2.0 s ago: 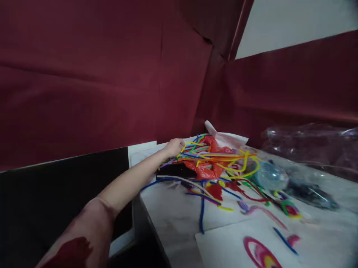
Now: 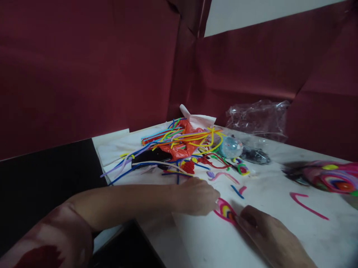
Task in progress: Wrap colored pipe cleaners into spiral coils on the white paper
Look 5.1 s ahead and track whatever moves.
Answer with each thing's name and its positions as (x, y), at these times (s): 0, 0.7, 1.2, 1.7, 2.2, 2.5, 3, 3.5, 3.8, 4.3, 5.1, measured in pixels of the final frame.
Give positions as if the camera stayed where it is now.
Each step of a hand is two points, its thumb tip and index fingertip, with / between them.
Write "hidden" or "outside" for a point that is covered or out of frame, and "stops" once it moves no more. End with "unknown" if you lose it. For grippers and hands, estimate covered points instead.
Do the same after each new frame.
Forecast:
pink multicolored pipe cleaner coil: (225, 211) (229, 212) (238, 234) (236, 231) stops
right hand: (237, 216)/(242, 226) (243, 216)/(239, 222) (247, 227)/(244, 234) (248, 228)/(242, 231) (248, 226)/(240, 230) (246, 227)/(240, 233) (249, 233)/(240, 234) (246, 233)/(239, 232) (249, 237)/(240, 233) (245, 237)/(234, 222) (253, 234)/(247, 238)

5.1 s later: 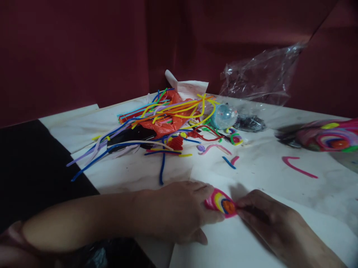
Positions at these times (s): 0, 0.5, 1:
left hand: (207, 244)/(221, 220) (211, 250)/(226, 212) (204, 267)/(220, 217)
right hand: (241, 207)/(235, 211) (241, 209)/(230, 202) (241, 210)/(226, 205)

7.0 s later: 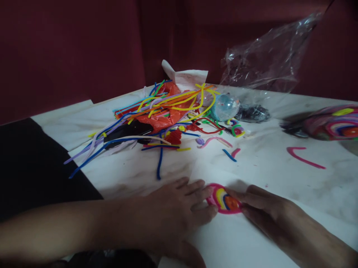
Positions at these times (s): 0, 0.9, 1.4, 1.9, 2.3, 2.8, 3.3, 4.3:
pink multicolored pipe cleaner coil: (224, 199) (225, 200) (227, 202) (227, 204) (217, 192) (217, 193) (237, 211) (228, 200)
left hand: outside/(217, 209) outside/(215, 205) outside/(223, 207) outside/(220, 209) outside/(235, 243) unknown
right hand: (238, 203)/(223, 197) (238, 205)/(220, 197) (242, 207)/(223, 206) (222, 202)/(225, 203) (222, 197)/(223, 198) (225, 197)/(223, 196) unknown

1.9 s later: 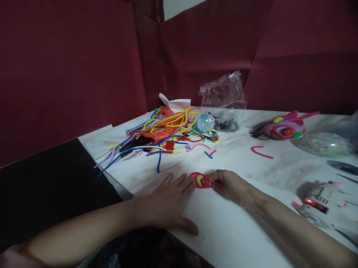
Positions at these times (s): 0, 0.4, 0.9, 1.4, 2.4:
left hand: (201, 233)/(196, 183) outside/(203, 199) outside/(210, 217) (206, 221)/(207, 182) (204, 218)/(208, 180)

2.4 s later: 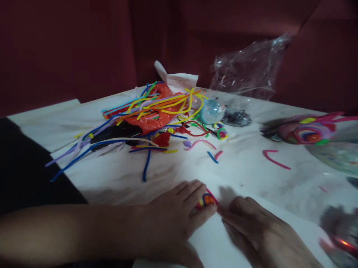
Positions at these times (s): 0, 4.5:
pink multicolored pipe cleaner coil: (206, 199) (216, 214)
left hand: outside/(216, 204) (299, 190)/(278, 181)

